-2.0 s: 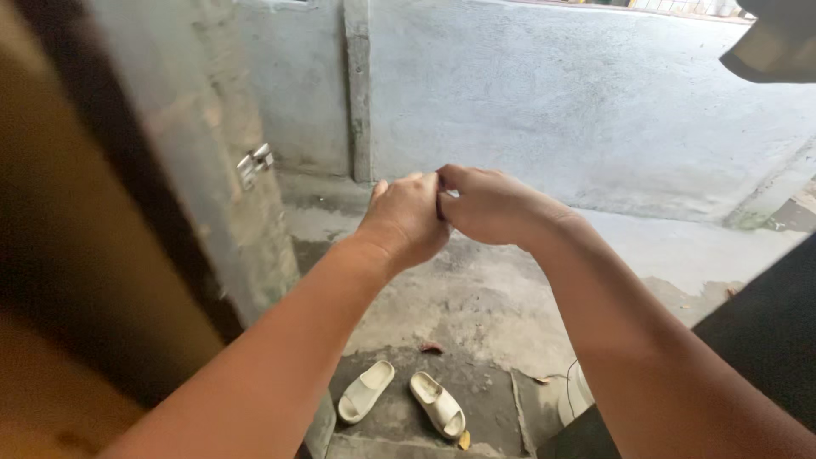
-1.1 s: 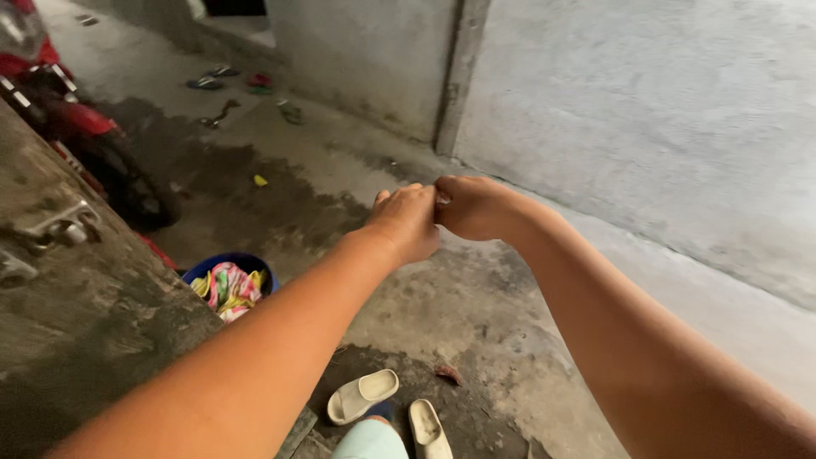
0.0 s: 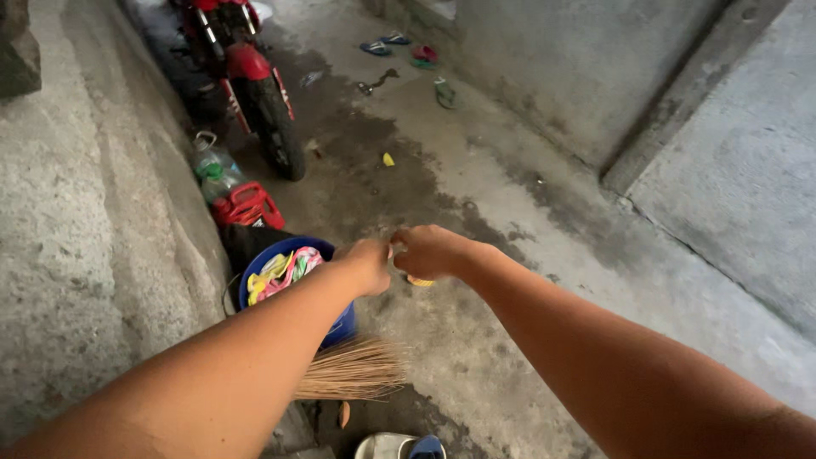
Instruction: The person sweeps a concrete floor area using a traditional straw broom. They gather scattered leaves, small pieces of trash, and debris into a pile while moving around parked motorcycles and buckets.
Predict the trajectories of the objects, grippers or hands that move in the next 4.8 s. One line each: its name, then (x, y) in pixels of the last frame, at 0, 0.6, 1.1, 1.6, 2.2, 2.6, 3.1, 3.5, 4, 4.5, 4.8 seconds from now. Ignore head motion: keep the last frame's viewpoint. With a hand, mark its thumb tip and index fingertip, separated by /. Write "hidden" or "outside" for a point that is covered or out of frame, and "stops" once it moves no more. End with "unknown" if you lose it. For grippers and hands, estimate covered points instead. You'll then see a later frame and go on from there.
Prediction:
straw broom: (347, 370) (347, 370) (317, 378) (350, 351) (440, 235) (475, 176) (448, 97) (424, 52) (413, 15) outside outside
left hand: (377, 277)/(386, 260) (319, 319)/(311, 303) (262, 399)/(258, 387) (320, 368)/(309, 370) (447, 230)/(439, 238) (488, 146)/(490, 154) (452, 68)/(452, 87) (409, 33)/(412, 48) outside/(413, 3) outside outside
right hand: (402, 263)/(394, 245) (371, 285)/(364, 265) (359, 296)/(356, 277) (378, 281)/(376, 271) (463, 201)/(459, 206) (481, 140)/(479, 168) (440, 78)/(435, 95) (411, 32)/(408, 44) outside/(400, 2) outside outside

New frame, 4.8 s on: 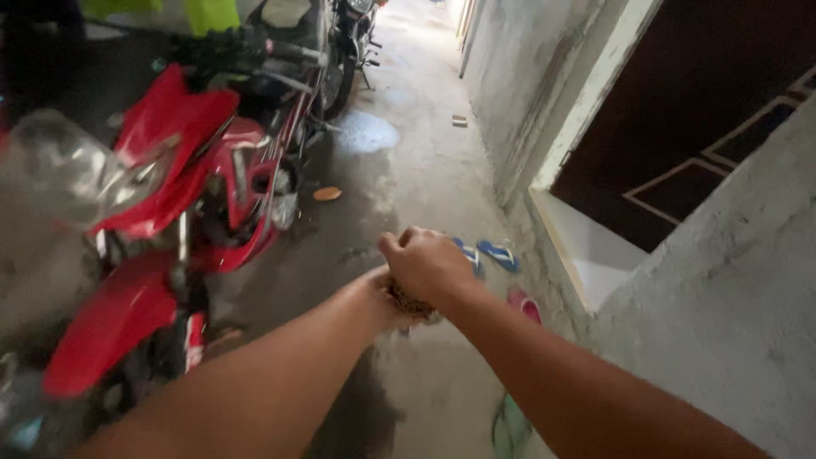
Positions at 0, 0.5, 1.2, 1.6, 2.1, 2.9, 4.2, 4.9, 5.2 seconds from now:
straw broom: (408, 300) (408, 151) (434, 123) (427, 78) (442, 55) (460, 28) (482, 46) (459, 35) (450, 44)
left hand: (422, 261)/(436, 275) (446, 148)/(445, 166) (429, 119)/(438, 136) (404, 95)/(402, 101) (429, 65)/(427, 70) (452, 21)/(445, 15) (451, 27)/(445, 29) (433, 29)/(426, 33) (424, 28)/(417, 31)
right hand: (383, 236)/(401, 249) (433, 124)/(432, 138) (429, 96)/(429, 109) (423, 73)/(422, 81) (437, 52)/(437, 58) (459, 27)/(460, 34) (482, 46)/(484, 51) (462, 33)/(465, 42) (449, 41)/(450, 48)

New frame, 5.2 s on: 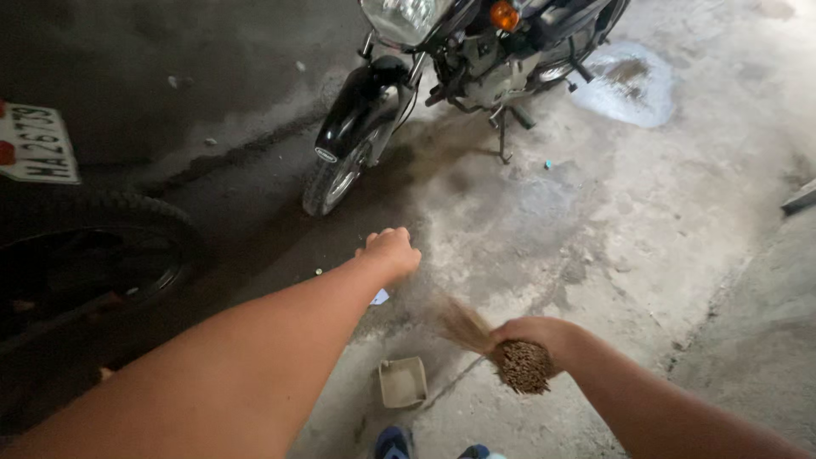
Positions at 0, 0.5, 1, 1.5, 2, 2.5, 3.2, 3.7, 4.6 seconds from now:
straw broom: (497, 347) (545, 215) (645, 138) (617, 144) (533, 184) (400, 301) (387, 307) (365, 267) (328, 359)
crumpled bluish-white paper: (380, 297) (380, 297) (380, 297) (380, 297) (380, 297) (380, 297) (380, 297) (380, 297) (338, 291)
left hand: (415, 253)/(404, 239) (479, 187)/(470, 172) (560, 133)/(546, 125) (512, 150)/(498, 146) (459, 171)/(444, 170) (301, 271)/(285, 271) (269, 330)/(259, 330) (264, 310)/(250, 311) (134, 425)/(137, 415)
right hand: (490, 342)/(489, 355) (559, 221)/(556, 235) (649, 140)/(647, 150) (613, 147)/(617, 155) (566, 184)/(550, 189) (400, 308)/(407, 310) (381, 311)/(388, 309) (373, 276)/(379, 278) (322, 368)/(333, 370)

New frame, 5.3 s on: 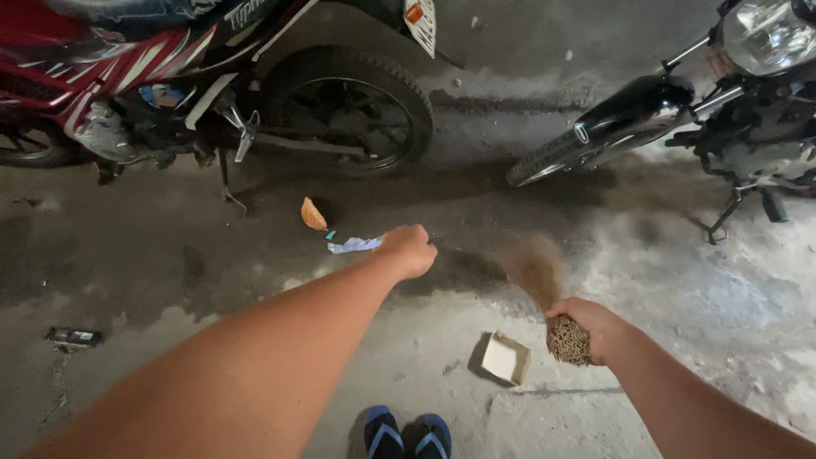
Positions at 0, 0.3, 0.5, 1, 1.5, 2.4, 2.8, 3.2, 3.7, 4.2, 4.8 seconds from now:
straw broom: (551, 306) (565, 329) (506, 318) (386, 283) (320, 312) (298, 245) (211, 232) (244, 217) (61, 255) outside (58, 258)
small cardboard food box: (506, 358) (506, 358) (456, 353) (327, 343) (274, 342) (110, 266) stops
orange dry leaf: (312, 214) (312, 214) (312, 214) (312, 214) (312, 214) (312, 214) (312, 214) (312, 214) (141, 239) outside outside
left hand: (428, 250)/(418, 250) (442, 244)/(428, 243) (435, 242)/(422, 244) (292, 233)/(284, 234) (241, 247)/(237, 250) (185, 218)/(181, 223) (176, 214)/(178, 215) (101, 239)/(113, 235) outside/(18, 276) outside/(12, 292) outside
right hand: (546, 311)/(546, 318) (560, 307)/(549, 318) (499, 291)/(491, 305) (394, 269)/(391, 282) (324, 292)/(311, 295) (285, 227)/(288, 238) (232, 213)/(227, 234) (239, 212)/(246, 223) (73, 245)/(78, 261) outside (47, 240)/(44, 246)

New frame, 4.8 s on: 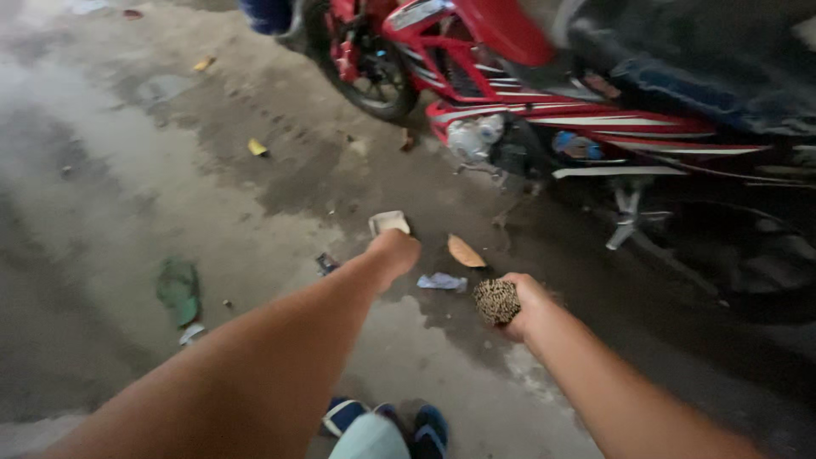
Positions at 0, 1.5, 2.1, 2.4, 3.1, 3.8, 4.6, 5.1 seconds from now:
straw broom: (497, 302) (356, 245) (308, 208) (281, 208) (301, 220) (275, 176) (299, 123) (205, 81)
left hand: (380, 275)/(391, 265) (271, 204)/(282, 201) (254, 203)/(262, 198) (262, 194)/(264, 199) (229, 186)/(238, 184) (234, 154)/(241, 166) (215, 115)/(225, 120) (186, 76)/(194, 83)
right hand: (495, 279)/(492, 284) (358, 223)/(354, 230) (315, 184)/(307, 191) (290, 191)/(277, 189) (306, 197)/(303, 204) (279, 156)/(270, 159) (301, 105)/(289, 107) (224, 68)/(208, 79)

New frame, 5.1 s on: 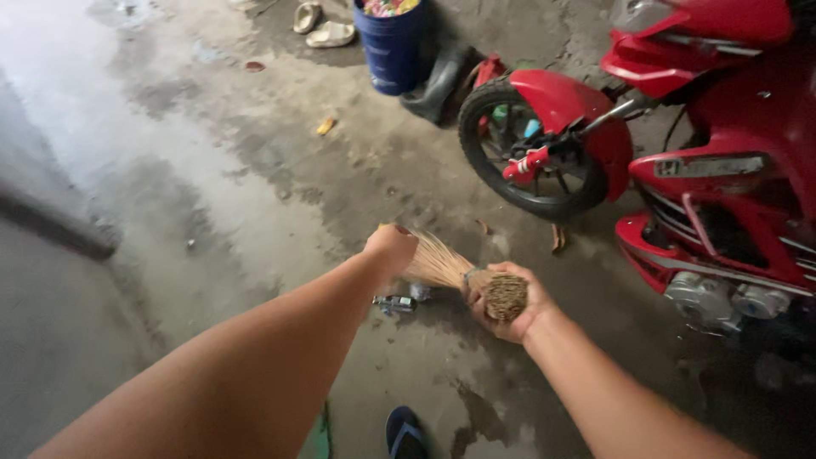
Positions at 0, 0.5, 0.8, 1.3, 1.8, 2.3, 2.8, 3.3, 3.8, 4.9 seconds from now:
straw broom: (465, 277) (584, 271) (561, 244) (437, 187) (396, 299) (411, 437) (437, 317) (408, 274) (345, 209) (297, 171)
small cardboard food box: (348, 295) (348, 295) (348, 295) (348, 295) (348, 295) (348, 295) (348, 295) (348, 295) (250, 192) (172, 181)
small white scrap: hidden hidden hidden hidden outside outside (353, 367) (331, 325) stops
left hand: (411, 239)/(412, 241) (426, 237)/(430, 232) (442, 209)/(441, 213) (387, 213)/(388, 216) (309, 310)/(314, 313) (278, 360)/(280, 355) (288, 347)/(292, 343) (301, 289)/(302, 287) (283, 256)/(287, 255) (216, 185)/(226, 185)
right hand: (495, 265)/(470, 275) (582, 245)/(577, 254) (550, 225)/(548, 234) (460, 197)/(456, 211) (425, 288)/(417, 311) (440, 420)/(440, 437) (453, 287)/(461, 306) (411, 237)/(424, 256) (382, 204)/(384, 225) (318, 158)/(304, 176)

